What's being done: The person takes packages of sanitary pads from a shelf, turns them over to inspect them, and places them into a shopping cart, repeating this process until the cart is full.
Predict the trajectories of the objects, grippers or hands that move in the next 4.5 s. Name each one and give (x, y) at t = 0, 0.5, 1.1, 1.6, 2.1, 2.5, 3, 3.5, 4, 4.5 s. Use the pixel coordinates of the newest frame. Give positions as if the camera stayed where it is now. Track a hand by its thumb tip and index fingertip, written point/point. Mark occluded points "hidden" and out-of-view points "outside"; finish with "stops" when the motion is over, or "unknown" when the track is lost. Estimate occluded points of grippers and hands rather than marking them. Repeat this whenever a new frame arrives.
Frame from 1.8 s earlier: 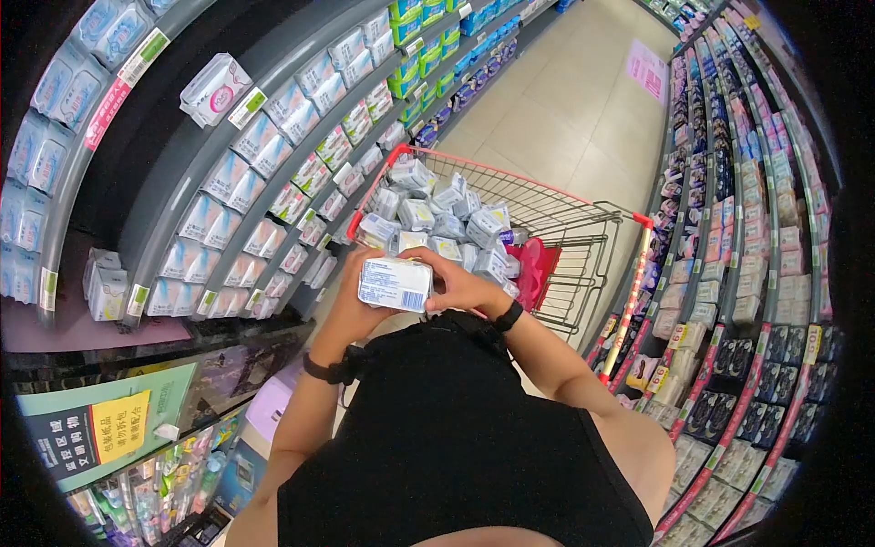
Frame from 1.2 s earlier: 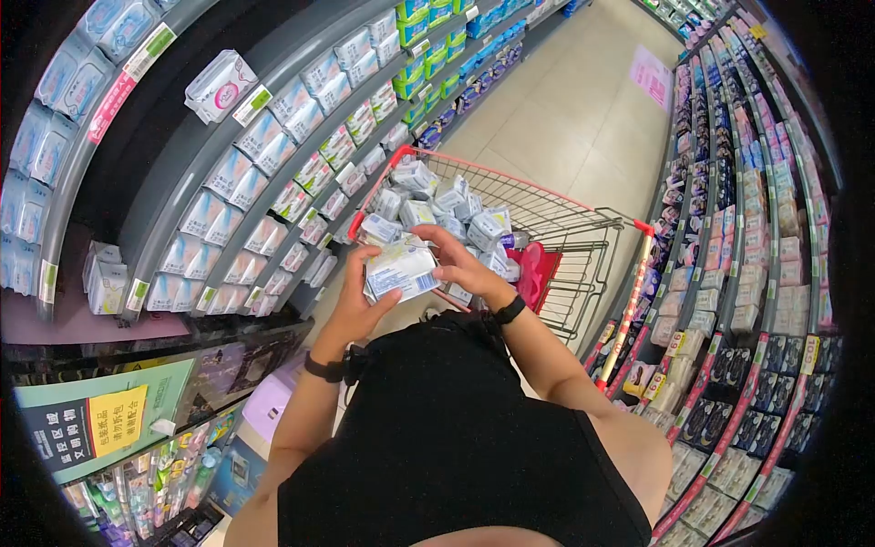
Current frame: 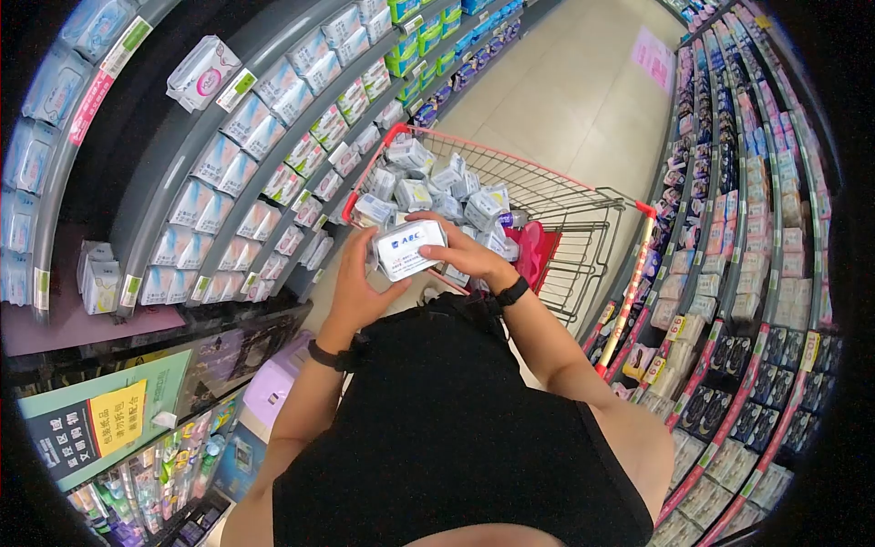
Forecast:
white and yellow sanitary pad pack: (410, 249) (427, 250) (449, 248) (452, 249) (464, 245) (444, 222) hidden hidden hidden hidden
white and yellow sanitary pad pack: (94, 254) (94, 254) (94, 254) (94, 254) (94, 254) (94, 254) (94, 254) (94, 254) (97, 242) (123, 216)
left hand: (403, 280)/(372, 227) (421, 274)/(392, 225) (445, 277)/(428, 231) (447, 264)/(427, 219) (444, 269)/(428, 219) (399, 281)/(395, 253) (286, 319)/(280, 300) (216, 379)/(208, 369) (211, 398)/(207, 390) (207, 353)/(202, 343)
right hand: (420, 250)/(409, 220) (450, 249)/(442, 212) (470, 258)/(460, 219) (475, 260)/(472, 219) (483, 241)/(475, 233) (477, 234)/(461, 253) (281, 277)/(282, 279) (88, 241)/(103, 246) (84, 244)/(99, 242) (114, 209)/(135, 205)

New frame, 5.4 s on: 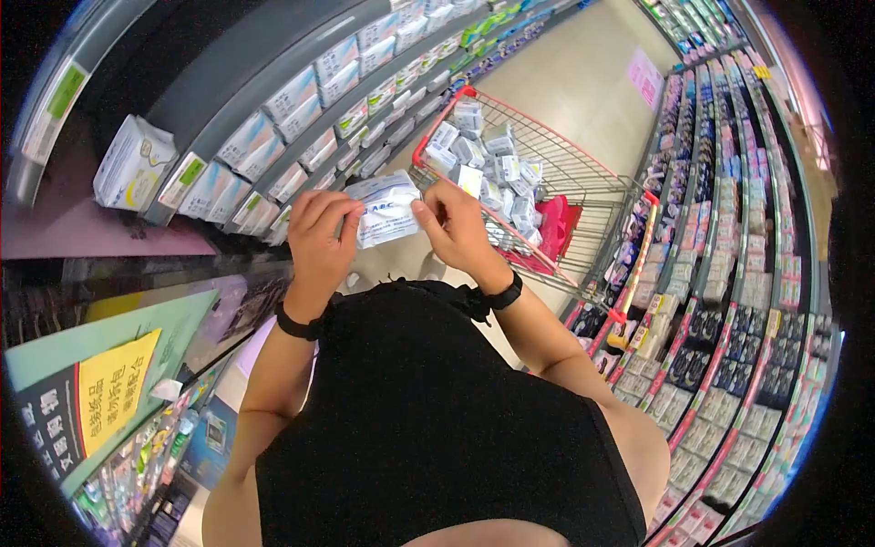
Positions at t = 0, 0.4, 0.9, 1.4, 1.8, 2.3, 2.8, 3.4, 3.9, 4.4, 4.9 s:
white and yellow sanitary pad pack: (383, 209) (348, 210) (329, 199) (345, 198) (355, 201) (370, 212) (385, 207) (405, 210) (409, 224) (395, 208) (422, 211)
left hand: (360, 210)/(355, 206) (325, 216)/(321, 217) (301, 208)/(298, 205) (310, 202)/(309, 203) (317, 197)/(313, 197) (328, 219)/(313, 176) (402, 235)/(377, 179) (435, 259)/(382, 161) (433, 242)/(402, 174) (431, 237)/(388, 187) (464, 239)/(417, 162)
right hand: (418, 206)/(424, 206) (380, 198)/(377, 189) (367, 187)/(363, 173) (365, 180)/(363, 176) (373, 193)/(366, 163) (384, 230)/(374, 174) (396, 220)/(396, 167) (453, 171)/(417, 166) (467, 171)/(423, 212) (453, 241)/(442, 170) (472, 198)/(474, 157)

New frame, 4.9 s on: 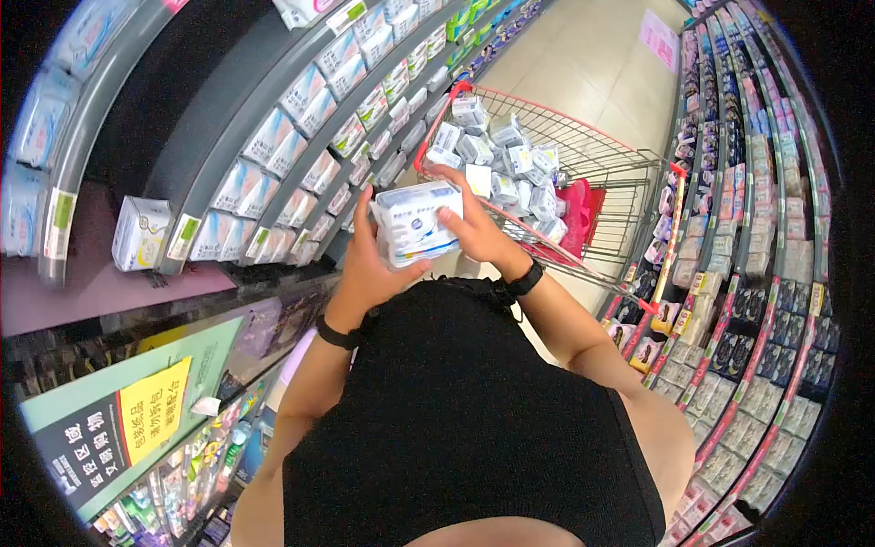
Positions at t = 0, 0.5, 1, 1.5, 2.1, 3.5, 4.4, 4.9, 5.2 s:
white and yellow sanitary pad pack: (418, 223) (455, 202) (494, 193) (500, 185) (500, 185) (500, 185) (500, 185) hidden hidden
white and yellow sanitary pad pack: hidden (445, 160) (445, 160) (445, 160) (445, 160) (445, 160) (469, 138) (490, 229) (456, 245)
red-trimmed wire shopping cart: (547, 189) (547, 189) (547, 189) (547, 189) (551, 187) (548, 200) (556, 185) (545, 162) (546, 159)
left hand: (430, 259)/(373, 188) (463, 221)/(438, 187) (527, 180)/(509, 160) (561, 186)/(551, 168) (538, 210)/(528, 199) (442, 168)/(451, 157) (466, 145)/(449, 121) (475, 235)/(459, 238) (445, 259)/(425, 269)
right hand: (434, 215)/(437, 170) (516, 209)/(505, 159) (563, 195)/(551, 190) (561, 216)/(556, 217) (535, 240)/(536, 223) (530, 241)/(538, 244) (532, 235)/(535, 239) (530, 231)/(536, 211) (491, 230)/(485, 202)

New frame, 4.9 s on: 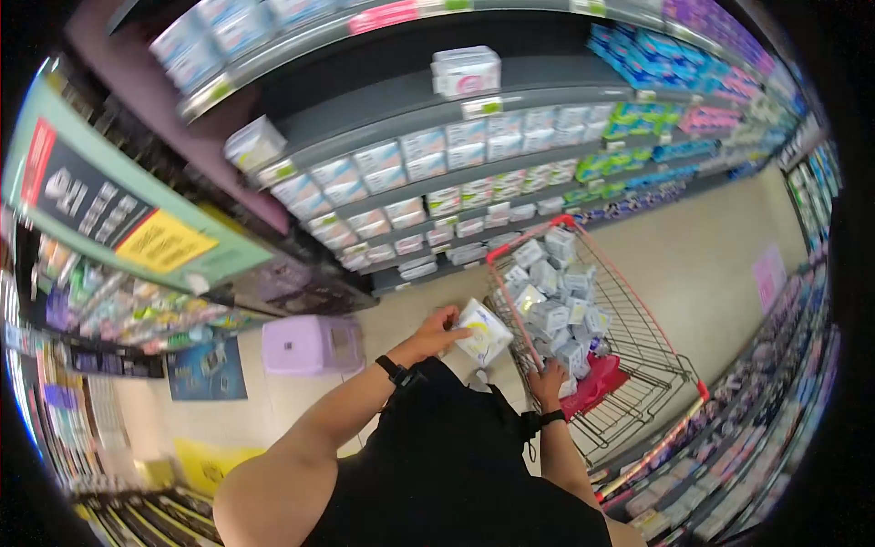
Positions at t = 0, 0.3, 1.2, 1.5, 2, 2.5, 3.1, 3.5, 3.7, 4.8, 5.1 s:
white and yellow sanitary pad pack: (483, 332) (443, 317) (288, 298) (274, 296) (252, 288) (266, 289) (261, 242) (308, 209) (345, 187) (335, 140) (321, 96)
left hand: (470, 330)/(458, 324) (429, 324)/(411, 319) (280, 315)/(280, 291) (269, 320)/(258, 291) (259, 315)/(244, 273) (266, 310)/(247, 266) (207, 266)/(215, 229) (302, 233)/(295, 188) (343, 222)/(320, 168) (291, 210)/(281, 183) (277, 237)/(278, 222)
right hand: (528, 370)/(546, 358) (488, 340)/(502, 317) (297, 310)/(309, 283) (294, 300)/(298, 280) (262, 299)/(270, 260) (279, 297)/(287, 263) (270, 253)/(288, 209) (324, 249)/(333, 182) (365, 218)/(383, 160) (350, 121)/(359, 115) (333, 96)/(352, 80)

